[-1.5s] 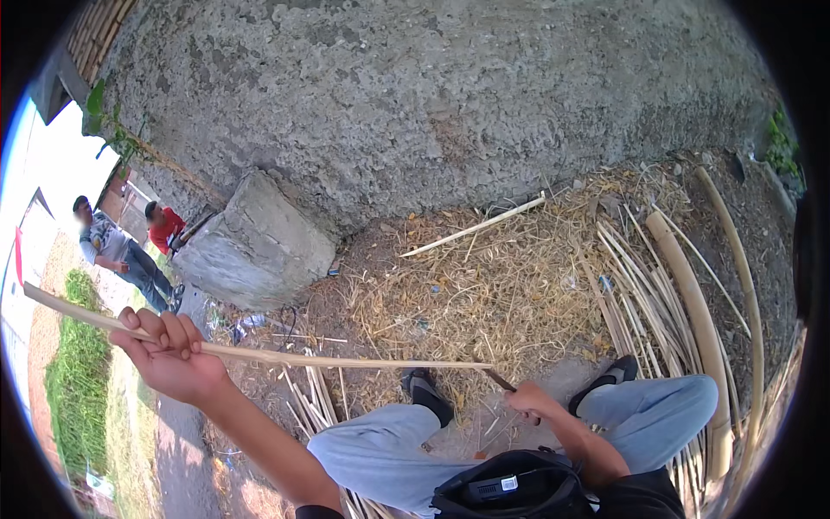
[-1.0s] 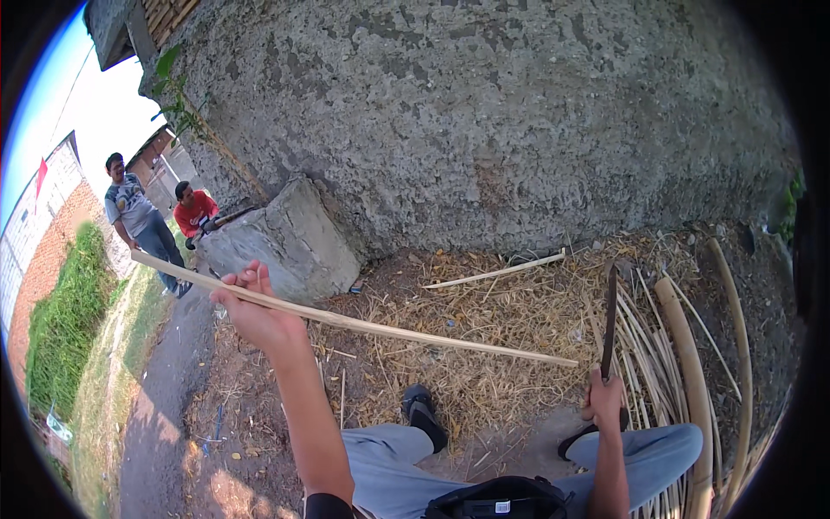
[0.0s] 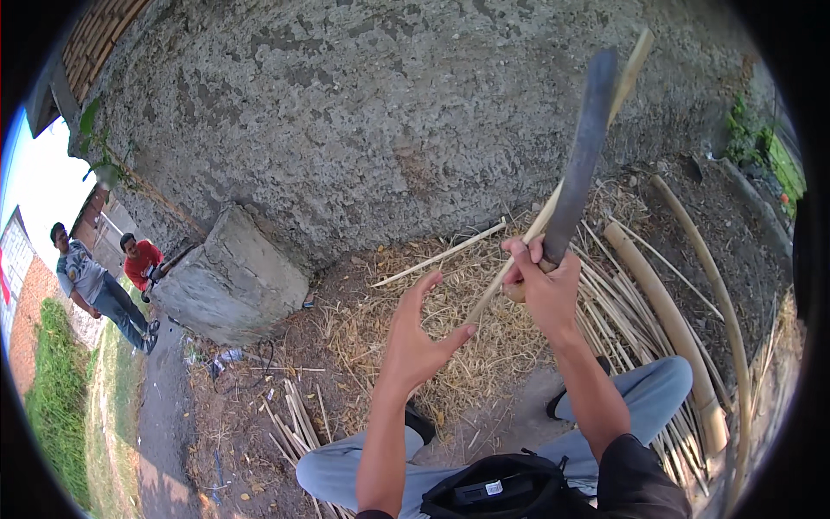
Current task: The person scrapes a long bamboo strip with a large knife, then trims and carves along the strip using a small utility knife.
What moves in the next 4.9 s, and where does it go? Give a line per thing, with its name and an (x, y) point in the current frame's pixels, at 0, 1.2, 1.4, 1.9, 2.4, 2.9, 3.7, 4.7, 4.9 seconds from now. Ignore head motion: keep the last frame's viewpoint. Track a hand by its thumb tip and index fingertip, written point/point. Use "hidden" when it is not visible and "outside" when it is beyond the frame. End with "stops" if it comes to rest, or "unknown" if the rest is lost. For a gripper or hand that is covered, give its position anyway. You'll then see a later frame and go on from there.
long thin bamboo strip: (545, 218) (359, 382) (347, 397) (358, 389) (364, 404) (360, 402) (353, 412) (352, 404) (345, 405)
large dark knife with wooden handle: (576, 182) (463, 352) (454, 360) (421, 401) (421, 403) (423, 405) (426, 413) (431, 410) (451, 403)
left hand: (463, 321)/(435, 282) (336, 356)/(342, 365) (304, 384)/(319, 384) (317, 368)/(342, 395) (352, 400)/(346, 418) (326, 389)/(339, 418) (293, 401)/(319, 426) (291, 389)/(314, 412) (285, 392)/(309, 414)
right hand: (517, 245)/(532, 261) (470, 382)/(477, 390) (465, 390)/(482, 402) (437, 408)/(442, 417) (441, 411)/(450, 427) (443, 417)/(452, 428) (451, 419)/(461, 428) (457, 421)/(468, 430) (465, 422)/(476, 431)

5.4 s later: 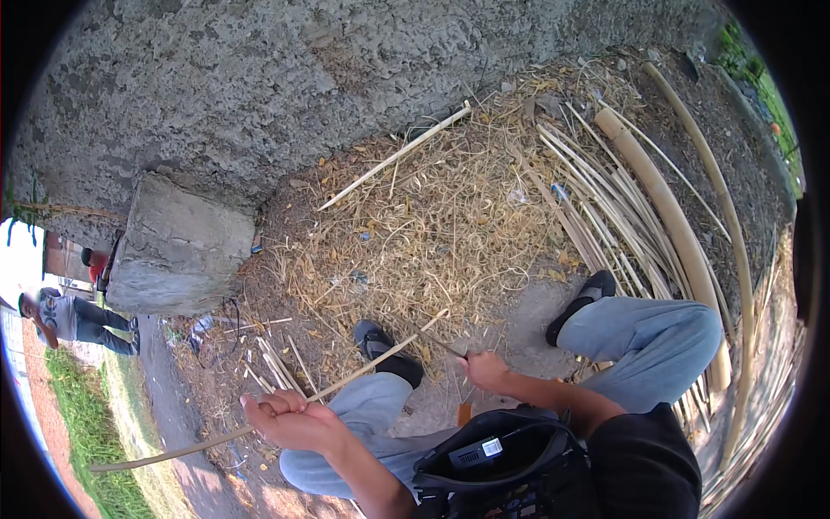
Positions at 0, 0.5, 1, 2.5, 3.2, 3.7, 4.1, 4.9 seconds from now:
long thin bamboo strip: (315, 398) (305, 396) (308, 393) (308, 410) (332, 403) (322, 399) (322, 396) (314, 389)
large dark knife with wooden handle: (438, 343) (461, 331) (448, 344) (425, 335) (413, 341) (415, 336) (418, 339) (460, 322)
left hand: (240, 401)/(277, 424) (234, 398)/(267, 418) (239, 394)/(274, 415) (241, 420)/(280, 427) (273, 419)/(309, 435) (255, 415)/(293, 430) (258, 413)/(294, 428) (244, 401)/(283, 415)
right hand: (461, 357)/(472, 361) (474, 354)/(487, 359) (473, 357)/(485, 359) (452, 338)/(463, 346) (436, 355)/(451, 364) (437, 354)/(452, 363) (441, 351)/(456, 360) (464, 343)/(475, 350)

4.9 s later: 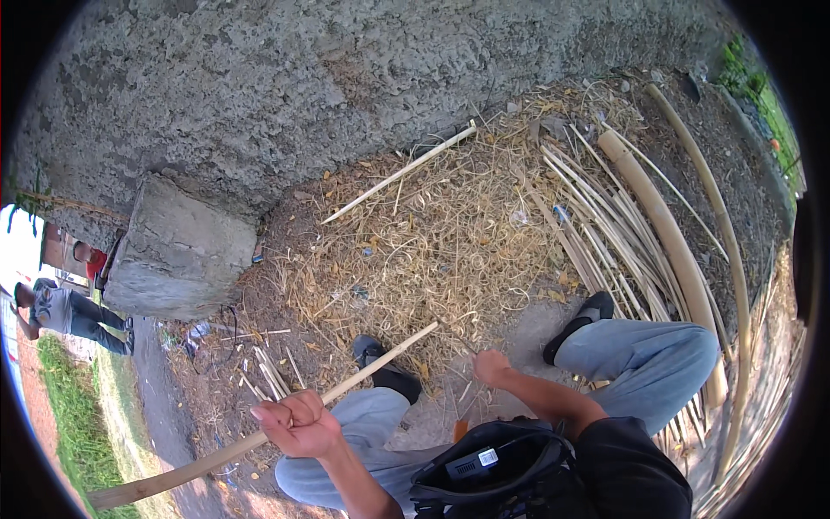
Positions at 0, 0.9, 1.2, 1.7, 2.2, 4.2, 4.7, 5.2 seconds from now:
long thin bamboo strip: (318, 404) (318, 406) (307, 410) (304, 413) (310, 417) (319, 424) (315, 422) (317, 417)
large dark knife with wooden handle: (459, 340) (459, 343) (464, 338) (441, 352) (434, 349) (421, 350) (408, 355) (411, 359)
left hand: (247, 413)/(285, 428) (257, 412)/(289, 428) (236, 411)/(278, 429) (234, 418)/(271, 435) (241, 425)/(277, 440) (251, 440)/(289, 453) (244, 434)/(278, 447) (246, 432)/(283, 445)
right hand: (463, 361)/(474, 368) (474, 361)/(484, 366) (471, 359)/(482, 363) (457, 366)/(472, 369) (442, 365)/(459, 371) (430, 374)/(445, 375) (428, 376)/(441, 374) (434, 371)/(448, 372)

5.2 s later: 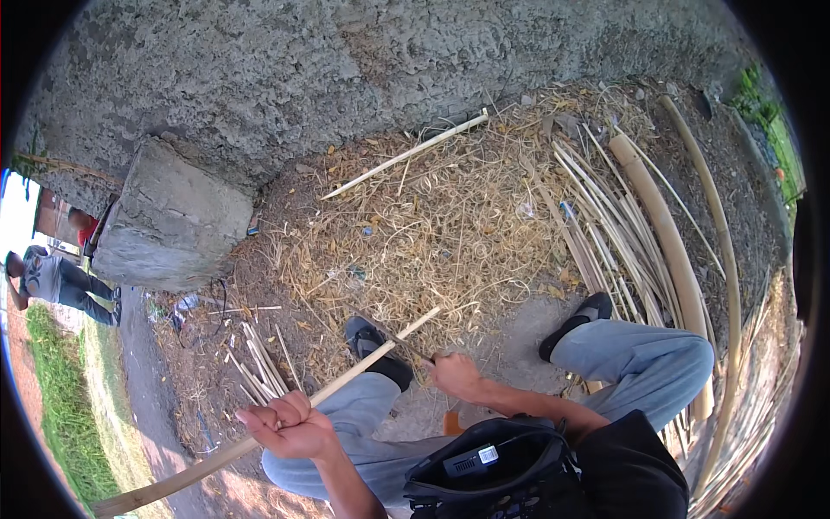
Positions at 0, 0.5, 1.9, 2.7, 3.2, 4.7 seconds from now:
long thin bamboo strip: (311, 402) (320, 407) (322, 413) (323, 411) (327, 406) (276, 352)
large dark knife with wooden handle: (406, 345) (436, 330) (448, 331) (464, 331) (454, 337) (710, 257)
left hand: (234, 416)/(273, 432) (246, 426)/(287, 438) (251, 431)/(290, 443) (249, 426)/(291, 441) (252, 422)/(293, 438) (150, 493)/(175, 500)
right hand: (429, 359)/(443, 361) (445, 351)/(457, 359) (456, 354)/(465, 358) (474, 361)/(479, 361) (473, 354)/(482, 357) (704, 248)/(708, 257)

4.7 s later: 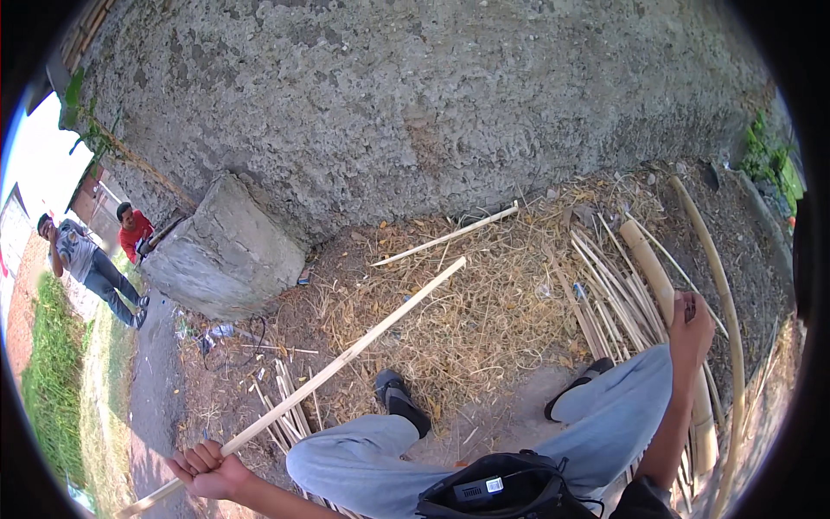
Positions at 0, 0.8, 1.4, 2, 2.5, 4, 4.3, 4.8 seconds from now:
long thin bamboo strip: (331, 370) (420, 309) (413, 321) (413, 326) (411, 328) (449, 252) (480, 262) (481, 265)
large dark knife with wooden handle: (689, 309) (636, 420) (604, 462) (603, 461) (603, 461) hidden hidden hidden
small green-handled utility knife: hidden hidden hidden hidden hidden (570, 233) (567, 244) (558, 249)
left hand: (167, 460)/(194, 473) (238, 351)/(259, 369) (244, 351)/(266, 367) (245, 352)/(269, 369) (246, 351)/(270, 368) (300, 282)/(281, 301) (459, 293)/(448, 271) (480, 288)/(477, 272)
right hand: (679, 301)/(686, 309) (605, 484)/(604, 497) (604, 484)/(602, 497) (600, 476)/(597, 490) (598, 474)/(595, 488) (553, 218)/(540, 220) (546, 227)/(533, 230) (533, 231)/(522, 236)

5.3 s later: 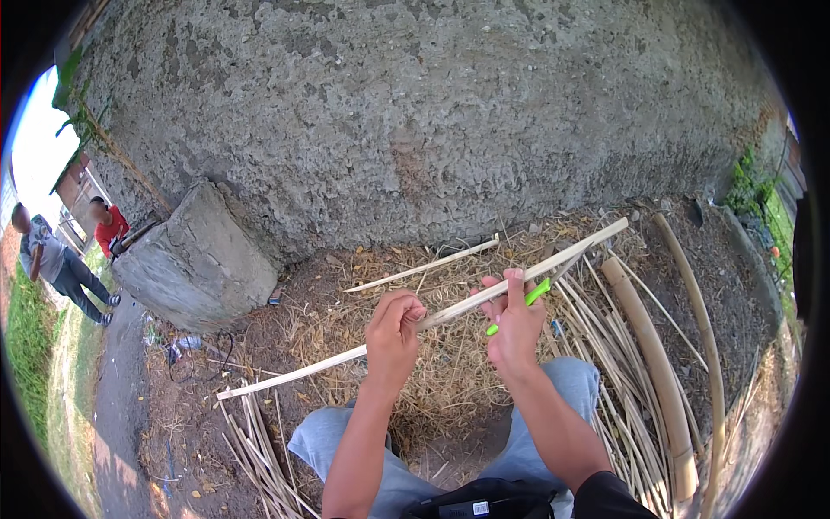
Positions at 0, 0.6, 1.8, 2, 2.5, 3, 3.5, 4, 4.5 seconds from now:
long thin bamboo strip: (441, 315) (443, 316) (441, 310) (442, 313) (445, 312) (450, 299) (441, 305) (448, 307) (445, 310)
small green-handled utility knife: (538, 291) (539, 289) (539, 279) (538, 279) (551, 277) (556, 277) (551, 278) (540, 280) (538, 285)
left hand: (414, 311)/(419, 302) (430, 324)/(427, 315) (427, 322)/(427, 316) (422, 320)/(422, 317) (429, 318)/(415, 306) (425, 322)/(417, 304) (407, 319)/(420, 306) (430, 317)/(430, 308) (420, 317)/(423, 315)
right hand: (517, 271)/(504, 278) (521, 272)/(505, 276) (504, 264)/(501, 271) (502, 265)/(500, 275) (525, 260)/(517, 269) (534, 259)/(523, 267) (523, 259)/(519, 268) (511, 262)/(502, 272) (506, 267)/(496, 276)

